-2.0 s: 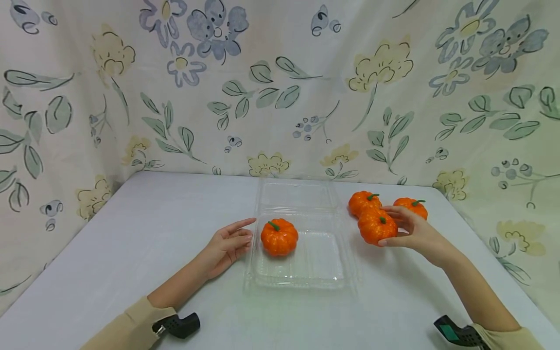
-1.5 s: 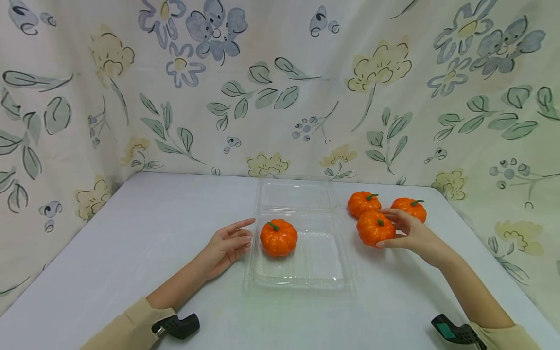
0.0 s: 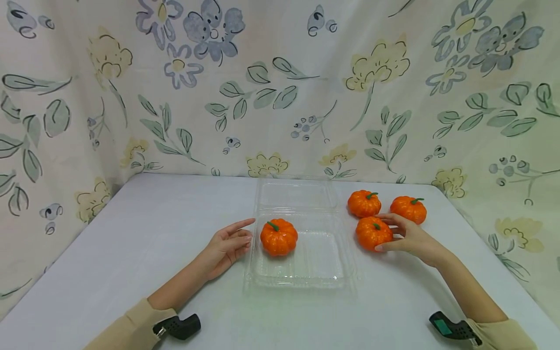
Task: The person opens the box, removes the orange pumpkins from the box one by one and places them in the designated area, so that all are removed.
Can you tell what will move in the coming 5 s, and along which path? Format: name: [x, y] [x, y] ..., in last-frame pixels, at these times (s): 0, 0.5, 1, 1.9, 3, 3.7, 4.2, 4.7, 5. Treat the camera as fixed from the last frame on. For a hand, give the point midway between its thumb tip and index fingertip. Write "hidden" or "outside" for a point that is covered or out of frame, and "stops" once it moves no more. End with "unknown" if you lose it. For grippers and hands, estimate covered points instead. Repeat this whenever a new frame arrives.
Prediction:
right hand: [377, 233] [377, 233] [377, 233] [383, 228] [382, 216] [373, 220] [362, 221] [342, 217] [329, 217]

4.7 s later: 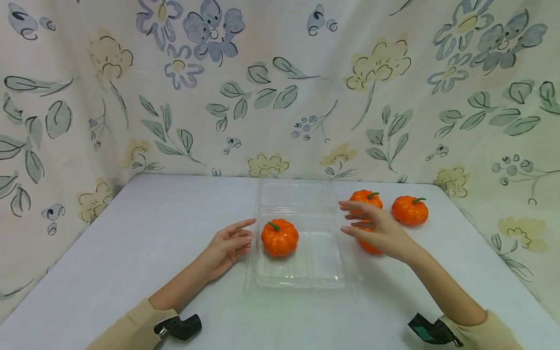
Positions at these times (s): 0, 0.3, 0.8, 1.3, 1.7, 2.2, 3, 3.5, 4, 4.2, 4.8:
right hand: [343, 217] [330, 217] [314, 220] [301, 224] [290, 227] [282, 231] [274, 236] [275, 237] [277, 236] [278, 236] [286, 236]

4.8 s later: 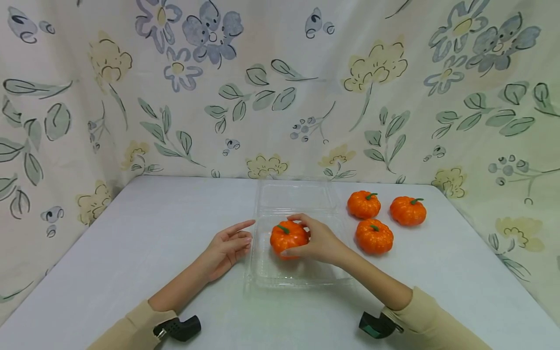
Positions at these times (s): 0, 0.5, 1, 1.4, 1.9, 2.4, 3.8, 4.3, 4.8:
small orange pumpkin: [290, 239] [293, 241] [298, 242] [302, 244] [306, 246] [311, 247] [333, 247] [340, 246] [348, 243]
right hand: [285, 237] [289, 238] [294, 239] [298, 241] [302, 243] [308, 245] [331, 244] [339, 242] [348, 241]

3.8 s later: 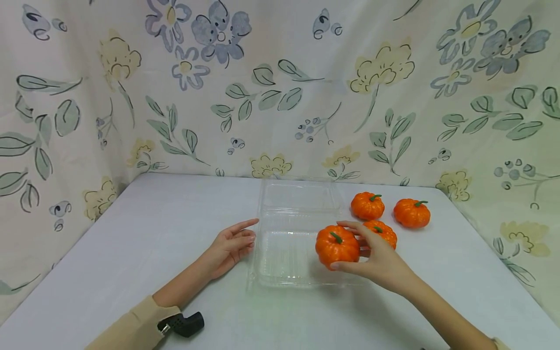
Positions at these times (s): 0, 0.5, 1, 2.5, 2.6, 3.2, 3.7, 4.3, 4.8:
small orange pumpkin: [337, 247] [345, 246] [352, 244] [381, 234] [384, 233] [403, 227] [413, 226] [424, 227] [430, 229]
right hand: [335, 244] [343, 243] [352, 242] [383, 228] [386, 227] [405, 222] [416, 222] [427, 223] [432, 225]

